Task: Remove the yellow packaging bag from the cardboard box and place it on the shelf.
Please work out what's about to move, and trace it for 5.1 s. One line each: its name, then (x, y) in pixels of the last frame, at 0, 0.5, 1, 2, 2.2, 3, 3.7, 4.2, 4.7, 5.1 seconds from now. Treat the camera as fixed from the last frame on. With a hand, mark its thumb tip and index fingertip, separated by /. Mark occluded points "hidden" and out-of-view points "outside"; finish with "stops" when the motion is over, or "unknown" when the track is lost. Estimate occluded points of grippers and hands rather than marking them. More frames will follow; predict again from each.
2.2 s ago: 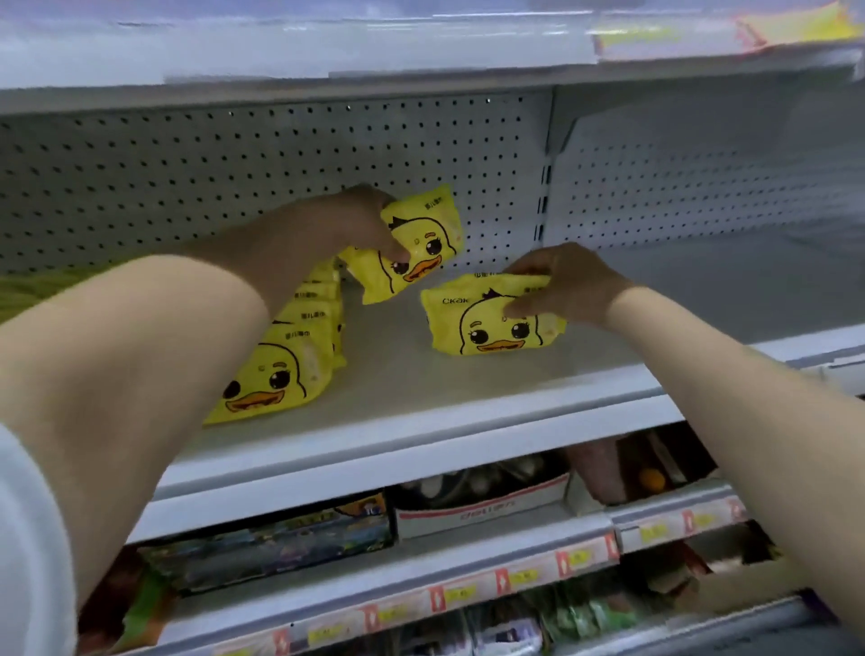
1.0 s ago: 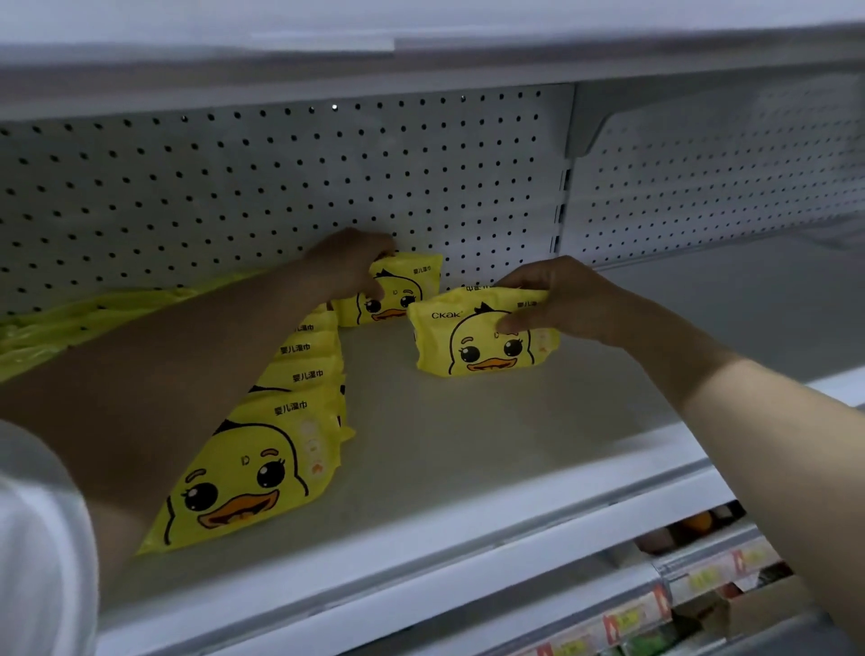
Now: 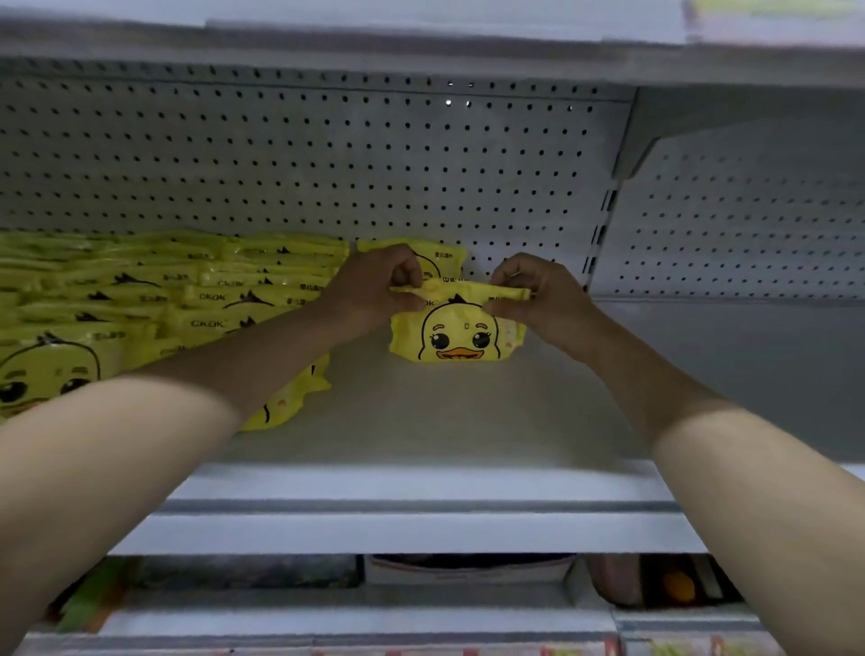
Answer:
yellow duck wipes pack: (457, 323) (455, 329) (437, 326) (404, 280) (405, 282) (404, 286) (388, 287) stops
left hand: (424, 307)/(417, 288) (421, 301)/(413, 294) (416, 292)/(415, 286) (381, 227)/(382, 229) (385, 233)/(384, 232) (376, 233)/(373, 241) (363, 223)/(353, 190) (231, 351)/(201, 277) outside outside
right hand: (484, 312)/(495, 292) (501, 302)/(499, 296) (474, 288)/(474, 289) (443, 233)/(449, 231) (439, 234)/(442, 236) (435, 244)/(453, 265) (419, 239)/(436, 204) (344, 340)/(324, 261) outside outside

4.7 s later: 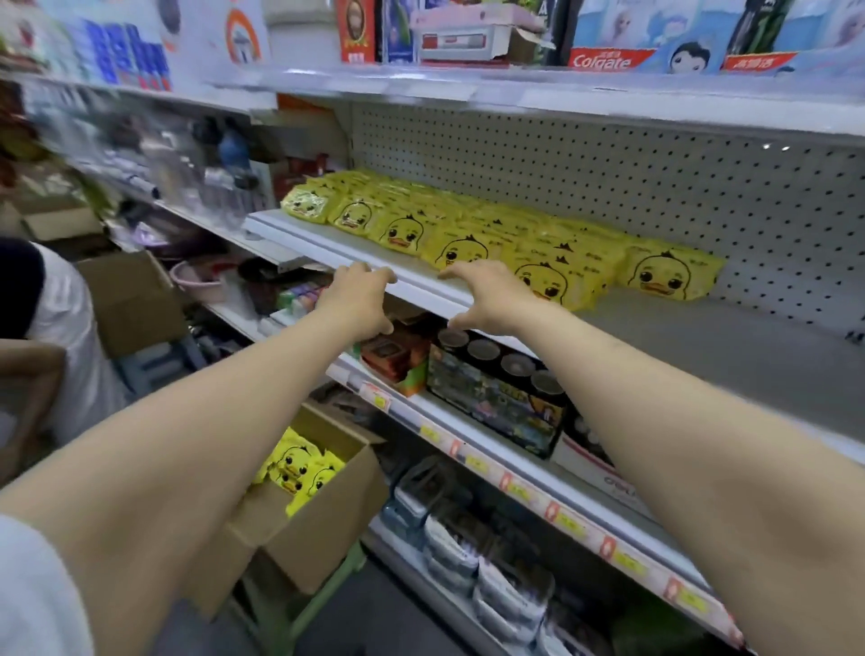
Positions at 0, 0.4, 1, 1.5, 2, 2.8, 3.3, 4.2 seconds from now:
yellow duck wipes pack: hidden (293, 460) (293, 460) (293, 460) (294, 470) (276, 432) (398, 341) (656, 266)
yellow duck wipes pack: hidden (323, 477) (323, 477) (316, 469) (319, 483) (327, 441) (475, 373) (709, 339)
left hand: (391, 329)/(391, 276) (295, 342)/(297, 300) (247, 421)/(256, 398) (290, 449)/(296, 433) (274, 477)/(290, 457) (280, 416)/(266, 413) (395, 359)/(400, 351) (651, 263)/(645, 254)
right hand: (445, 323)/(440, 273) (338, 344)/(331, 305) (290, 427)/(300, 410) (312, 478)/(339, 461) (340, 482)/(344, 470) (319, 446)/(344, 444) (472, 383)/(494, 380) (717, 337)/(727, 329)

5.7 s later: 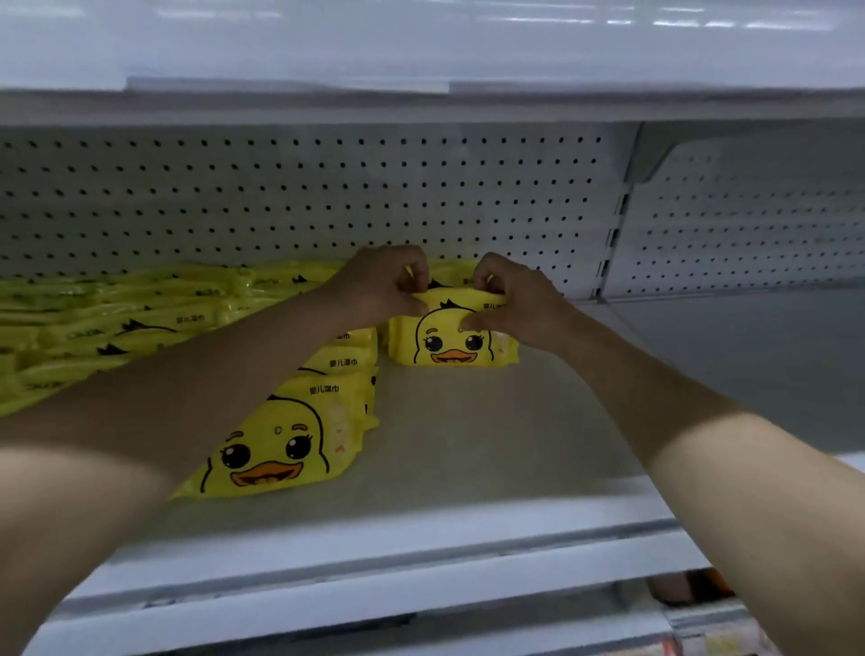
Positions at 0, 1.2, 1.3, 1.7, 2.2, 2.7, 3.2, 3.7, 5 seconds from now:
left hand: (429, 314)/(426, 289) (421, 303)/(408, 299) (418, 303)/(403, 297) (421, 300)/(401, 279) (408, 345)/(370, 272) outside outside outside outside
right hand: (461, 331)/(480, 296) (472, 295)/(487, 301) (465, 292)/(481, 297) (478, 295)/(487, 275) (474, 336)/(466, 267) outside outside outside outside

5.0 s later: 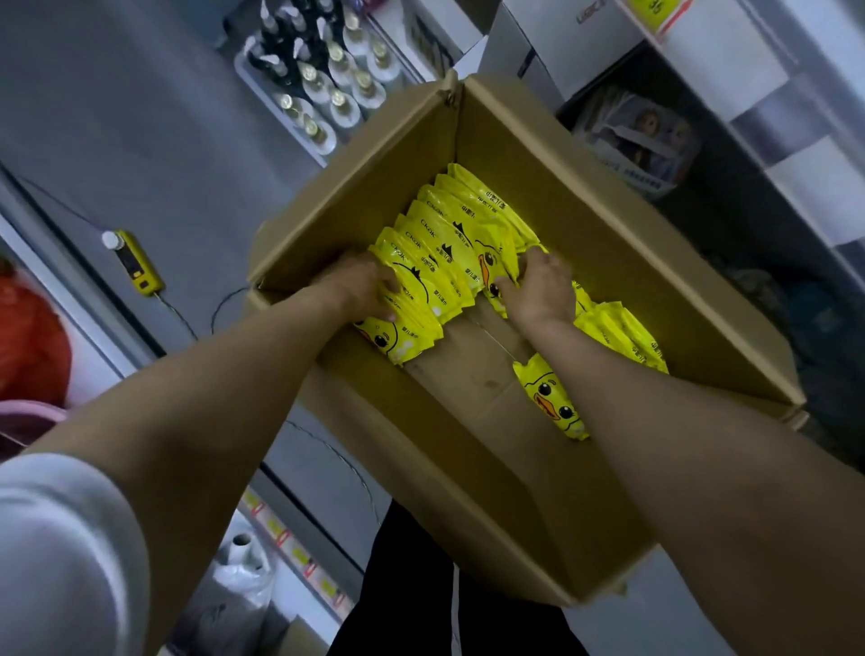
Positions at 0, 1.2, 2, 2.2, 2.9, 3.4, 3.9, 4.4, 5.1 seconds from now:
yellow duck wipes pack: (388, 331) (430, 335) outside hidden hidden hidden hidden hidden hidden
yellow duck wipes pack: (497, 268) (538, 369) outside hidden hidden hidden hidden hidden hidden
left hand: (395, 321)/(396, 291) (427, 317)/(419, 311) outside unknown
right hand: (498, 277)/(523, 268) (519, 377)/(564, 355) outside unknown

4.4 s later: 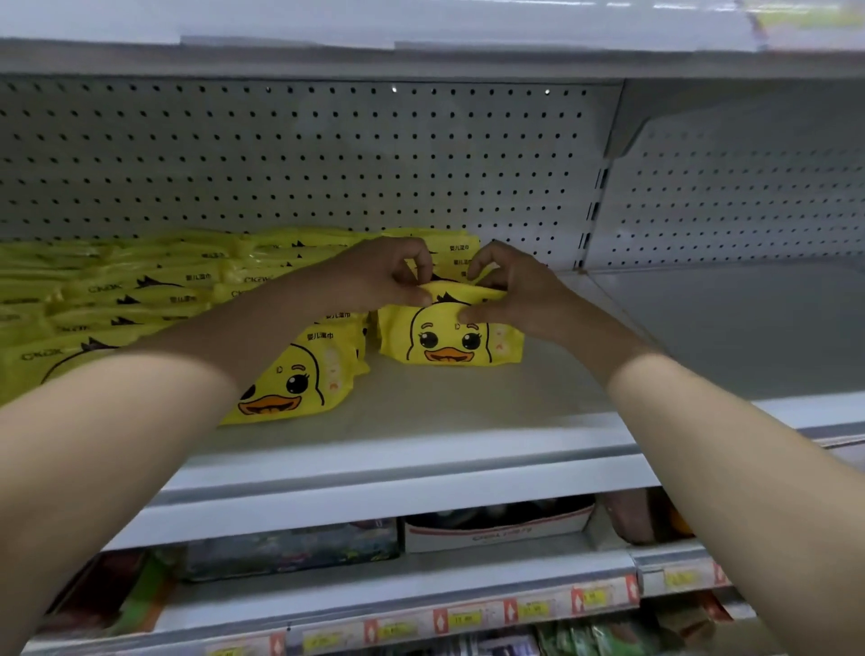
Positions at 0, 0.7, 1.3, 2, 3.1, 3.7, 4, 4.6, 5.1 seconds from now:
left hand: (435, 302)/(429, 287) (412, 290)/(401, 293) (409, 281)/(395, 281) (401, 441)/(357, 370) outside outside outside outside outside
right hand: (458, 323)/(470, 281) (475, 288)/(490, 298) (472, 292)/(484, 266) (472, 430)/(472, 342) outside outside outside outside outside

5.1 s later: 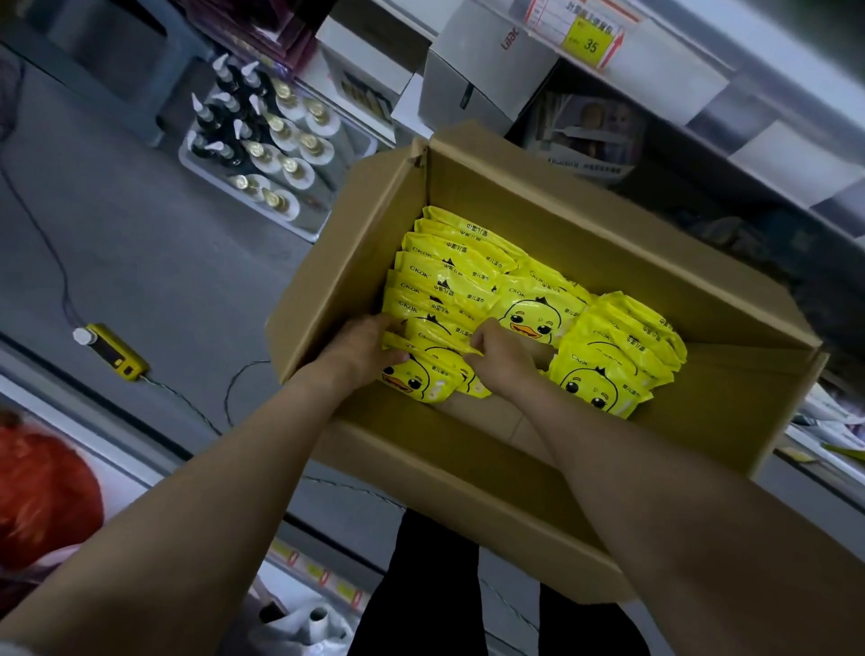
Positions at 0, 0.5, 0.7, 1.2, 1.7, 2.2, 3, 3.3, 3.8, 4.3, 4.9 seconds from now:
yellow duck wipes pack: (416, 372) (416, 376) (418, 377) (443, 378) outside hidden hidden hidden hidden hidden hidden
yellow duck wipes pack: (450, 358) (454, 375) (459, 379) (535, 398) outside hidden hidden hidden hidden hidden hidden
left hand: (406, 354)/(403, 326) (409, 363)/(409, 335) (409, 368)/(410, 344) (450, 355)/(435, 348) outside unknown
right hand: (465, 355)/(474, 348) (453, 365)/(460, 362) (461, 363)/(472, 378) (526, 396)/(539, 359) outside unknown

